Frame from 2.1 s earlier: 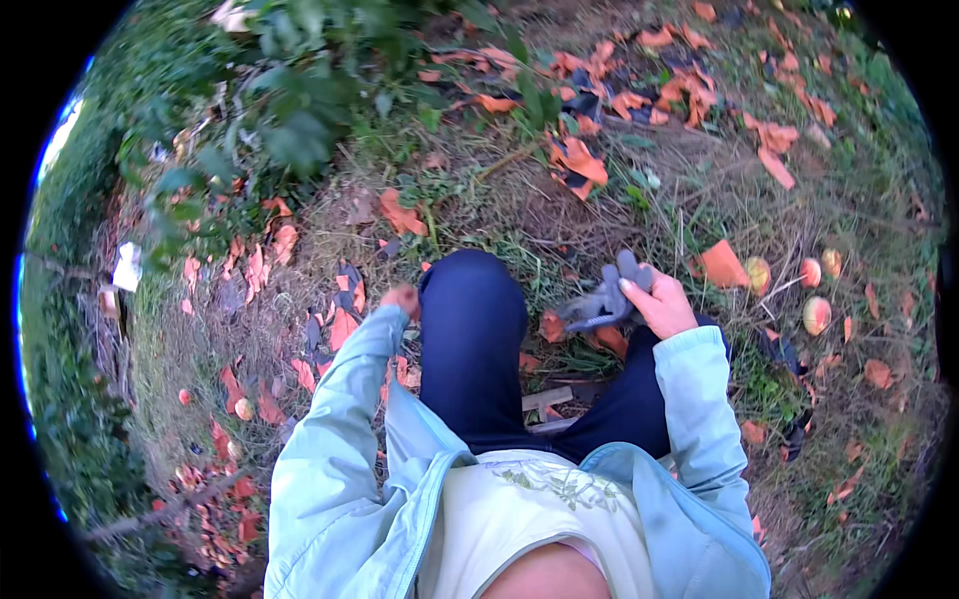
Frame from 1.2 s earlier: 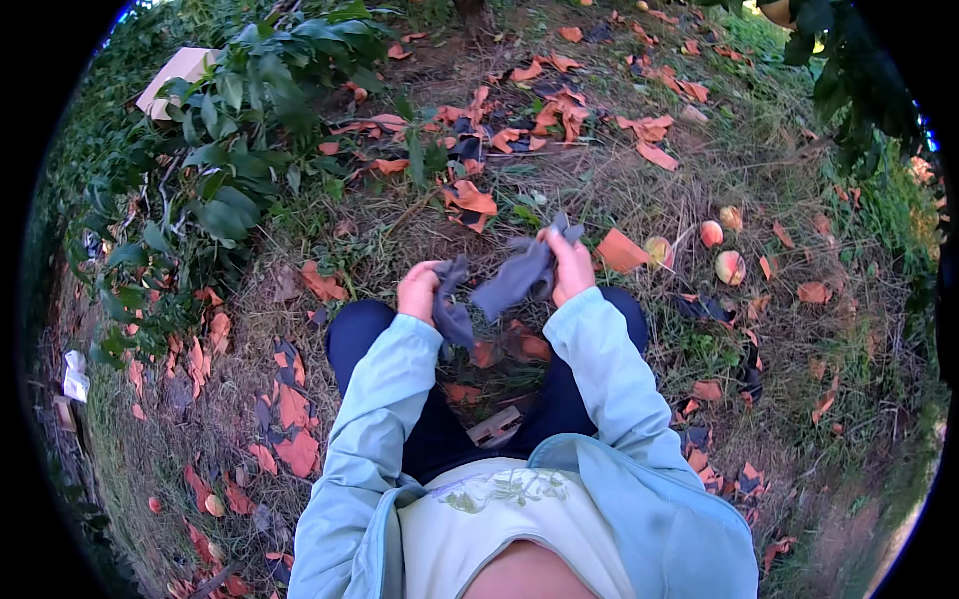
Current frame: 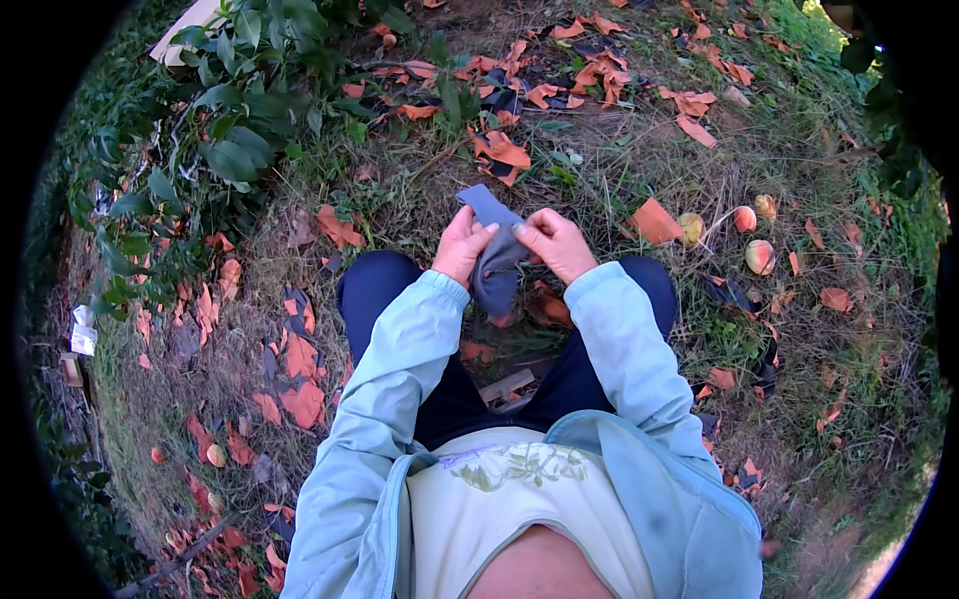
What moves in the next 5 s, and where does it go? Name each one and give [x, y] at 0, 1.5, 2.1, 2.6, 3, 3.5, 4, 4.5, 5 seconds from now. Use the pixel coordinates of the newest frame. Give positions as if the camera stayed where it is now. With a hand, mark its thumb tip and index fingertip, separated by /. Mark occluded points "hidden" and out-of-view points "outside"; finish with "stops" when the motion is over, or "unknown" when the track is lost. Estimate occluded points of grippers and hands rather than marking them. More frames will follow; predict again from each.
grey work glove: [496, 258] [506, 233] [496, 256] [490, 249] [485, 236] [506, 237] [479, 242] [467, 220] [484, 223]
left hand: [497, 227]/[494, 204] [495, 240]/[495, 241] [498, 232]/[499, 234] [490, 247]/[490, 255] [485, 253]/[481, 249] [485, 241]/[485, 251] [473, 254]/[470, 276] [451, 229]/[458, 212] [472, 229]/[482, 207]
right hand: [517, 228]/[526, 234] [532, 223]/[535, 212] [496, 236]/[507, 236] [495, 255]/[499, 250] [484, 247]/[489, 247] [491, 250]/[495, 250] [476, 250]/[479, 250] [479, 250]/[484, 249] [483, 259]/[484, 257]

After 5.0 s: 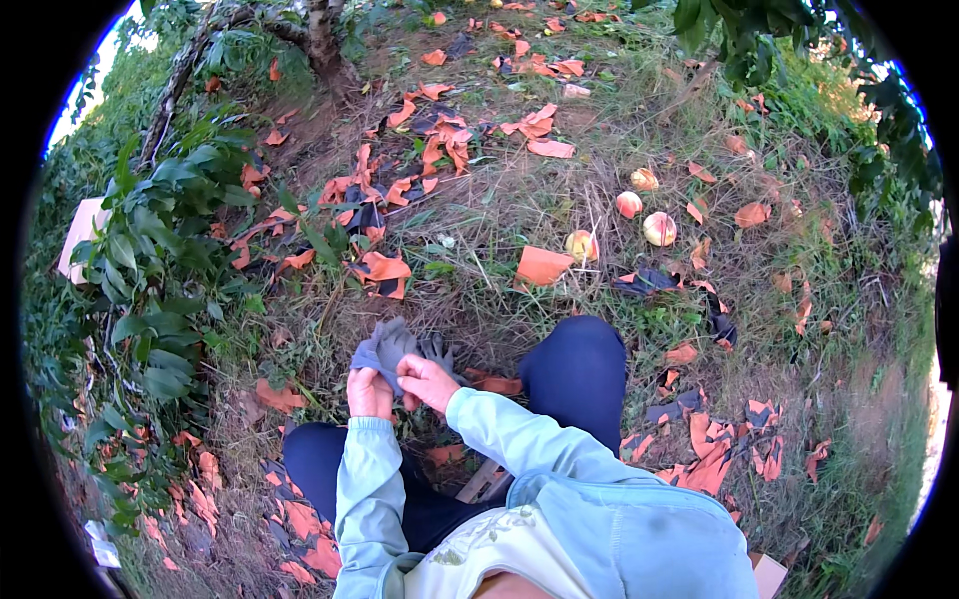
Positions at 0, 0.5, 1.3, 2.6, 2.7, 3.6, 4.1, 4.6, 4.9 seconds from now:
grey work glove: [385, 350] [380, 368] [376, 370] [369, 363] [371, 364] hidden hidden hidden hidden
grey work glove: [439, 361] [439, 361] [439, 361] hidden hidden hidden [441, 373] [429, 354] [413, 362]
left hand: [377, 362]/[377, 337] [359, 362]/[379, 363] [370, 348]/[395, 339] [321, 342]/[361, 298] [322, 342]/[367, 298] [315, 357]/[357, 304] [316, 350]/[337, 337] [408, 361]/[395, 346] [399, 351]/[397, 351]
right hand: [399, 382]/[400, 380] [381, 402]/[384, 397] [392, 423]/[397, 413] [411, 382]/[408, 395] [413, 377]/[405, 388] [370, 424]/[361, 428] [429, 403]/[435, 396] [420, 361]/[426, 365] [407, 345]/[404, 344]

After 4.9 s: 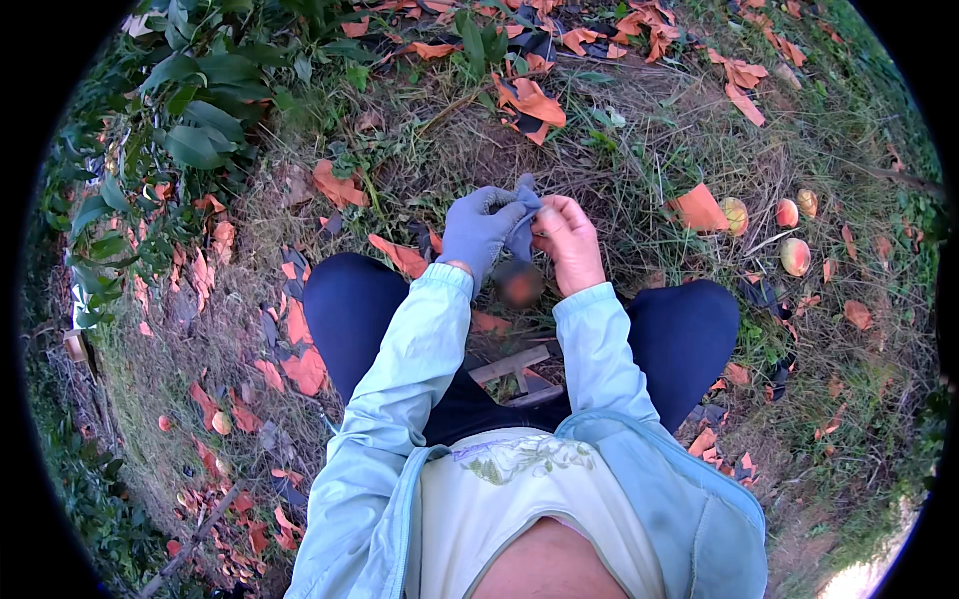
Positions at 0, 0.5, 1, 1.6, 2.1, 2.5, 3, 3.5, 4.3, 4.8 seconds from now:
grey work glove: [521, 222] [524, 204] [551, 205] [530, 198] [507, 176] [508, 170] [488, 191] [523, 198] [591, 216] hidden
left hand: [527, 209]/[522, 206] [511, 206]/[504, 203] [528, 241]/[522, 232] [541, 250]/[538, 234] [527, 253]/[524, 230] [528, 243]/[525, 225] [524, 252]/[524, 237] [515, 246]/[514, 239] [565, 299]/[558, 293] [527, 265]/[539, 275]
right hand: [542, 209]/[536, 204] [537, 237]/[528, 226] [553, 218]/[546, 201] [545, 193]/[522, 176] [512, 175]/[499, 155] [498, 168]/[490, 151] [470, 166]/[464, 153] [489, 177]/[482, 163] [619, 174]/[577, 154] [707, 177]/[690, 169]

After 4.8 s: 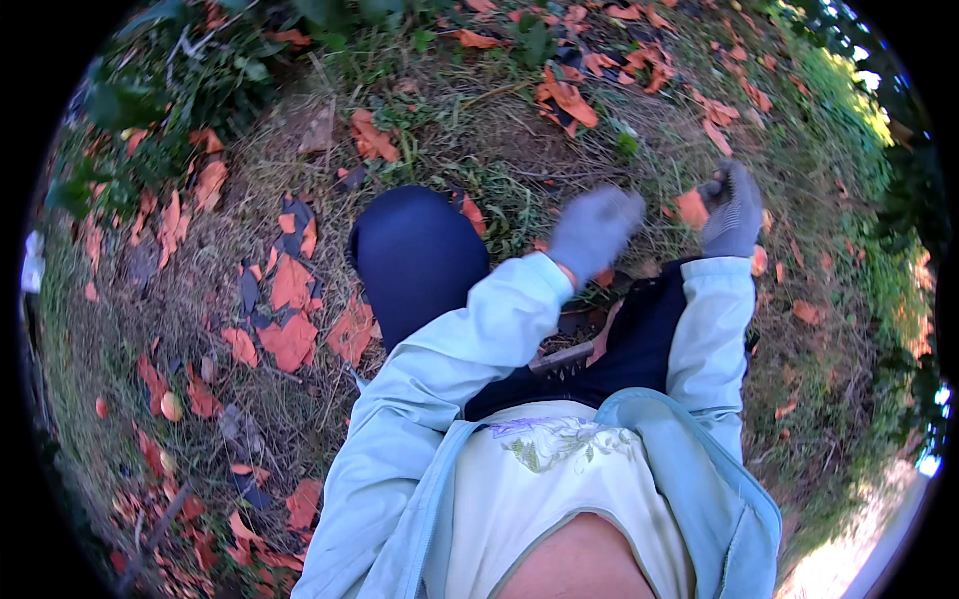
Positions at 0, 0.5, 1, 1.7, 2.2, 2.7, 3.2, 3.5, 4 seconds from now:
small leafy green weed: [626, 144] [626, 144] [626, 144] [626, 144] [614, 135] [617, 171] [666, 178] [646, 165] hidden
left hand: [629, 201]/[625, 216] [463, 100]/[497, 106] [474, 106]/[494, 122] [387, 81]/[410, 83] [373, 93]/[395, 99] [368, 93]/[389, 97] [370, 91]/[396, 94] [370, 90]/[393, 93] [361, 96]/[382, 99]
right hand: [734, 167]/[720, 162] [732, 227]/[725, 244] [714, 191]/[693, 206] [623, 178]/[623, 177] [603, 147]/[608, 152] [604, 180]/[605, 181] [652, 185]/[662, 183] [638, 168]/[645, 174] [652, 232]/[643, 235]

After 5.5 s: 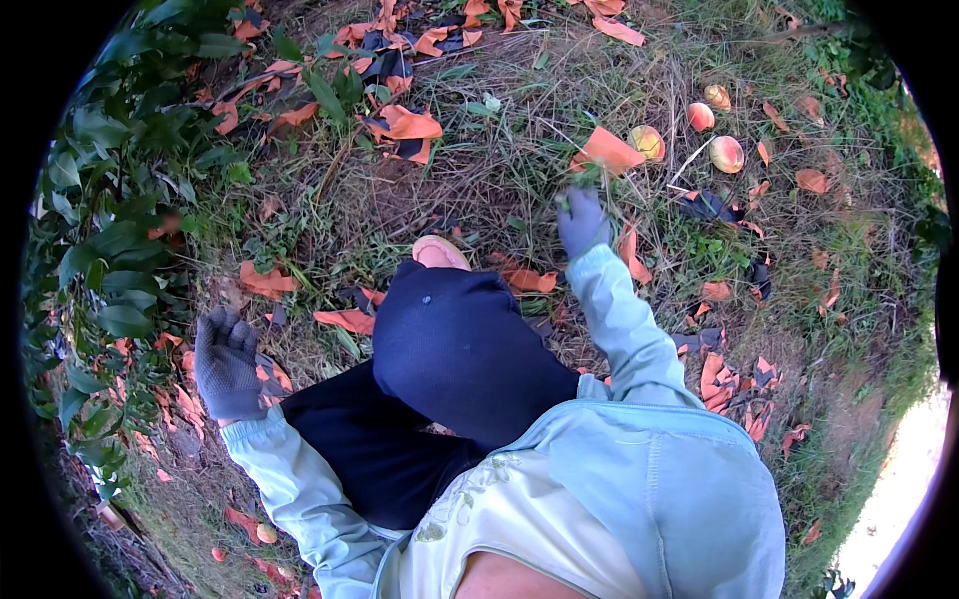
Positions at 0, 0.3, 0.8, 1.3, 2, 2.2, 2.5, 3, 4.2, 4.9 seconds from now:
tuft of grass and weeds: [587, 183] [581, 139] [573, 162] [561, 189] [599, 306] [606, 341] [583, 336] [560, 158] hidden hidden
left hand: [201, 324]/[215, 312] [201, 328]/[214, 316] [201, 327]/[216, 317] [205, 322]/[220, 311] [205, 322]/[220, 309] [206, 324]/[220, 311] [206, 325]/[220, 312] [206, 323]/[223, 312] [217, 314]/[230, 305] [173, 438]/[177, 421]
right hand: [562, 205]/[564, 193] [552, 161]/[563, 139] [570, 187]/[570, 177] [561, 211]/[565, 185] [583, 357]/[584, 335] [587, 383]/[591, 367] [579, 351]/[577, 336] [550, 185]/[557, 159] [540, 158]/[552, 155] [584, 251]/[592, 246]

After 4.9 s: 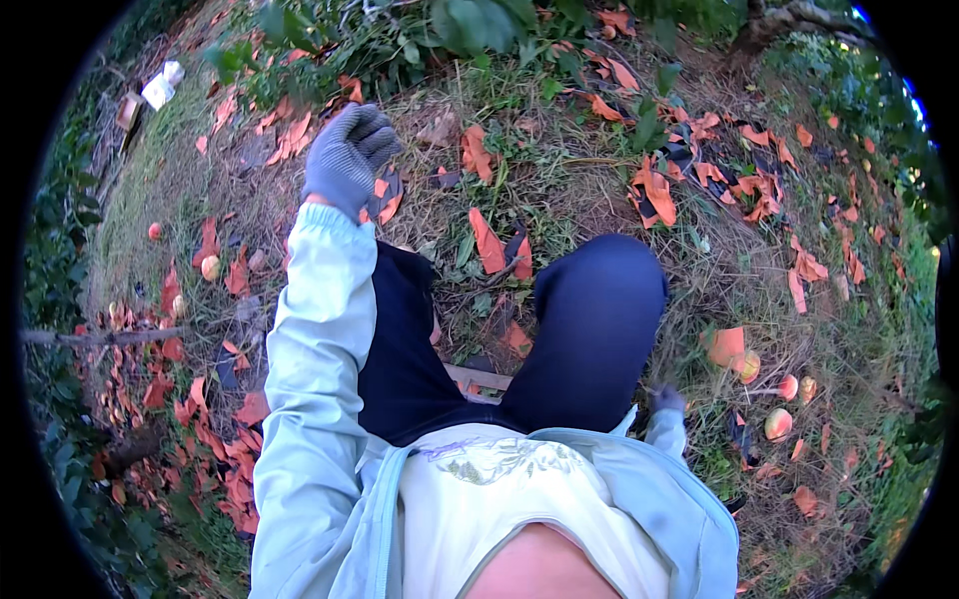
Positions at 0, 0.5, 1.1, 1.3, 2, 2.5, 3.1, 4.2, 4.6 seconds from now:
broad-leaved weed sprig: hidden hidden hidden hidden hidden [478, 94] [456, 141] [509, 169] hidden
left hand: [351, 109]/[369, 110] [334, 128]/[352, 130] [417, 159]/[417, 165] [465, 197]/[455, 195] [435, 149]/[427, 147] [419, 126]/[409, 128] [437, 141]/[426, 142] [426, 157]/[418, 152] [425, 162]/[419, 156]
right hand: [654, 383]/[658, 387] [633, 403]/[645, 394] [571, 115]/[576, 111] [532, 147]/[541, 145] [527, 104]/[536, 103] [480, 96]/[488, 93] [469, 151]/[475, 148] [529, 178]/[530, 178] [527, 132]/[536, 122]

